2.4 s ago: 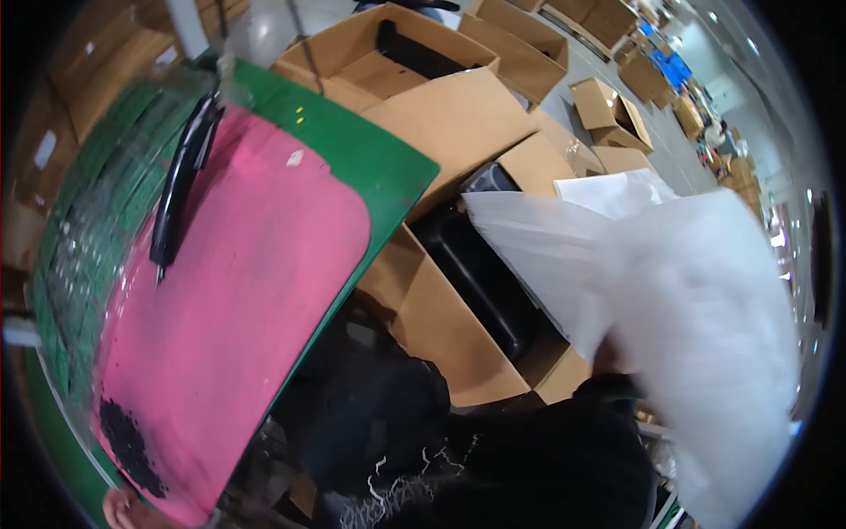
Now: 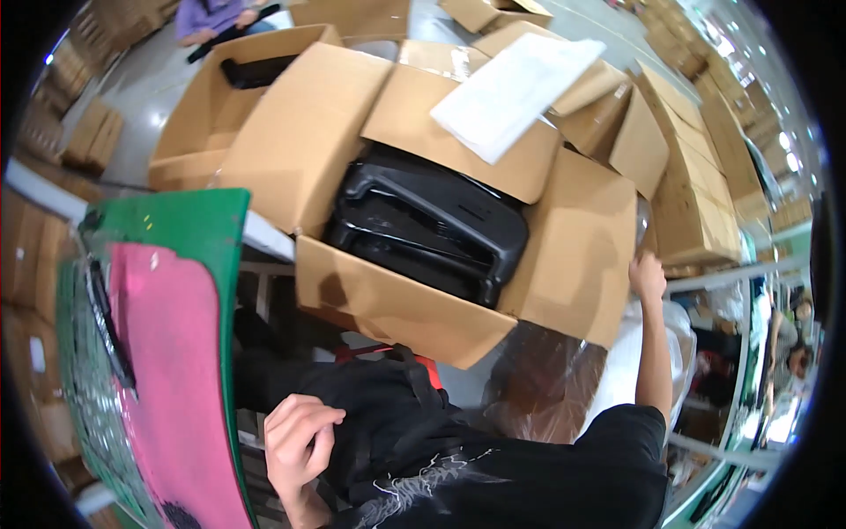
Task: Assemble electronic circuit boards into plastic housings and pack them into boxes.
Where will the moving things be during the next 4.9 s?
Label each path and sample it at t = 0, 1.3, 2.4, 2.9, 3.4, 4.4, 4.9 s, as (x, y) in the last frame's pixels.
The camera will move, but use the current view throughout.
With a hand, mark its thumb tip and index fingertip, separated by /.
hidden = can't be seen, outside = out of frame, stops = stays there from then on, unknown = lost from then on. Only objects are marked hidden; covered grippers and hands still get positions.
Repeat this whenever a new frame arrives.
black plastic housing: (443, 209) (300, 230) (205, 411) (203, 423) (211, 424) stops
green circuit board: hidden (77, 388) (85, 336) (61, 358) (123, 507) (157, 466) (165, 460)
left hand: (331, 423)/(337, 416) (268, 422)/(222, 388) (177, 448)/(169, 446) (170, 451)/(152, 445) (172, 490)/(154, 459) (214, 478)/(174, 456) (221, 476)/(182, 457)
right hand: (628, 266)/(636, 270) (335, 156)/(303, 136) (105, 317)/(91, 321) (88, 338)/(65, 340) (152, 457)/(86, 419) (201, 421)/(162, 403) (205, 411)/(167, 405)

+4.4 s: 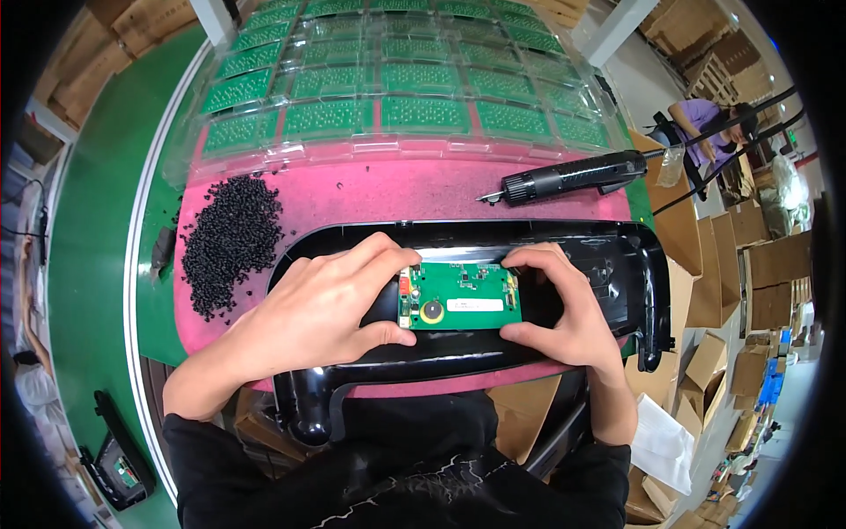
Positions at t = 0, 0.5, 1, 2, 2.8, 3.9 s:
black electric screwdriver: (571, 177) (571, 177) (571, 177) (576, 140) (581, 306) (557, 428)
left hand: (399, 340)/(412, 265) (391, 336)/(403, 268) (398, 333)/(405, 267) (270, 231)/(274, 220) (410, 311)/(419, 299) (410, 312)/(439, 276)
right hand: (502, 336)/(509, 265) (499, 326)/(499, 265) (506, 323)/(508, 262) (635, 117)/(677, 110) (753, 296)/(695, 213) (713, 506)/(727, 384)

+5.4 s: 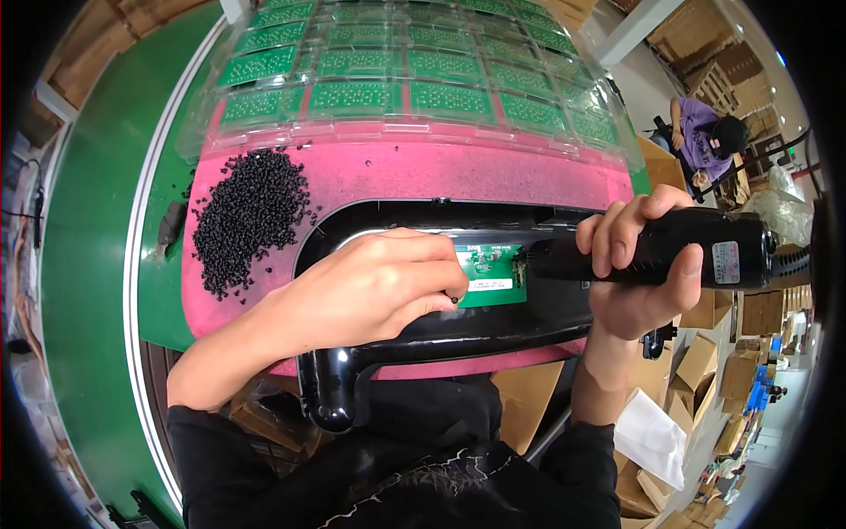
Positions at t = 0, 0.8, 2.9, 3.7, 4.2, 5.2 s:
black electric screwdriver: (648, 249) (646, 230) (609, 302) (622, 325) (638, 320) (614, 241)
left hand: (447, 307)/(449, 288) (438, 310)/(446, 289) (430, 260)/(440, 244) (435, 278)/(444, 257) (457, 302)/(475, 277) (435, 252)/(449, 223)
right hand: (706, 253)/(648, 196) (675, 224)/(613, 183) (669, 362)/(603, 267) (668, 412)/(600, 301) (745, 380)/(709, 304) (692, 269)/(588, 193)

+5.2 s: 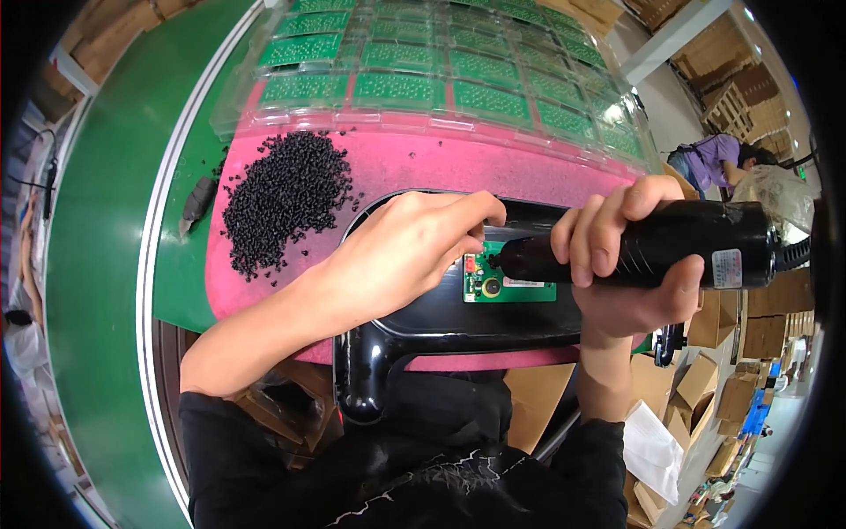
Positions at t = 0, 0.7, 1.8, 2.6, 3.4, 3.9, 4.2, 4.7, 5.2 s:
black plastic housing: (502, 291) (502, 291) (502, 291) (503, 276) (136, 163) (111, 205) (104, 220) (53, 345) (53, 345)
black plastic housing: hidden hidden hidden hidden (585, 436) (546, 442) (549, 439) (614, 395) (625, 397)
black electric screwdriver: (641, 247) (642, 250) (678, 293) (672, 284) (613, 186) stops
left hand: (476, 246)/(492, 218) (470, 251)/(488, 215) (472, 264)/(470, 223) (441, 214)/(451, 184) (80, 264)/(59, 248) (64, 255)/(46, 246) (75, 222)/(70, 206) unknown
right hand: (718, 268)/(632, 197) (710, 277)/(634, 199) (739, 316)/(688, 247) (726, 306)/(665, 244) (685, 366)/(688, 364) (539, 395)/(554, 393) (551, 426)/(574, 419) (625, 422)/(635, 412) unknown

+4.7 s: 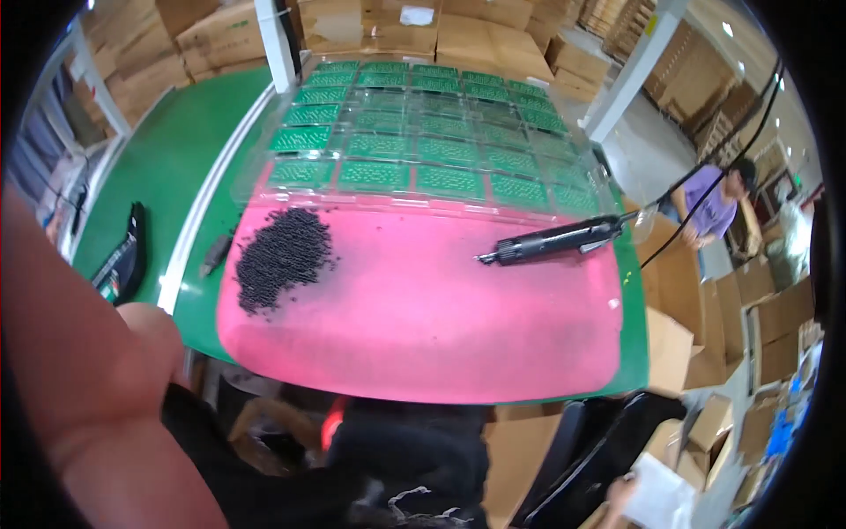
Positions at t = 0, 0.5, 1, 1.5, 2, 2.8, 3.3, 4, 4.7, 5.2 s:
black plastic housing: (601, 456) (588, 451) (494, 404) (467, 350) (462, 352) (452, 352) stops
green circuit board: hidden hidden (602, 172) (602, 172) (548, 134) (492, 113) (422, 363) (434, 365) (430, 331) (426, 332)

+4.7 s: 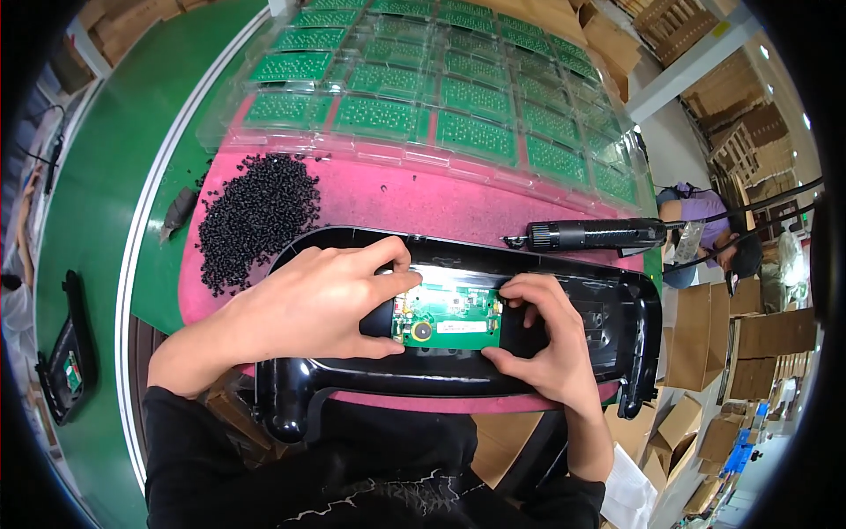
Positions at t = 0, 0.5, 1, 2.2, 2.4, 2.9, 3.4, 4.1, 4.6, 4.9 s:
green circuit board: (449, 313) (441, 313) (428, 325) stops
black electric screwdriver: (592, 234) (592, 234) (592, 234) (599, 453) (583, 465) (627, 393) (613, 328) (612, 334) (544, 444) (540, 426)
left hand: (387, 343)/(411, 280) (387, 341)/(411, 279) (333, 200)/(339, 174) (422, 326)/(426, 298) (421, 327)/(425, 300) (409, 288)/(420, 261) (375, 308)/(413, 301) (369, 310)/(412, 298) (421, 345)/(441, 318) (419, 329)/(440, 299)
right hand: (493, 349)/(507, 292) (494, 347)/(506, 291) (655, 266)/(674, 233) (734, 497)/(729, 378) outside/(709, 407) (720, 462)/(700, 331) (691, 366)/(627, 270) (678, 356)/(623, 271) (722, 487)/(710, 378) (727, 473)/(700, 357)

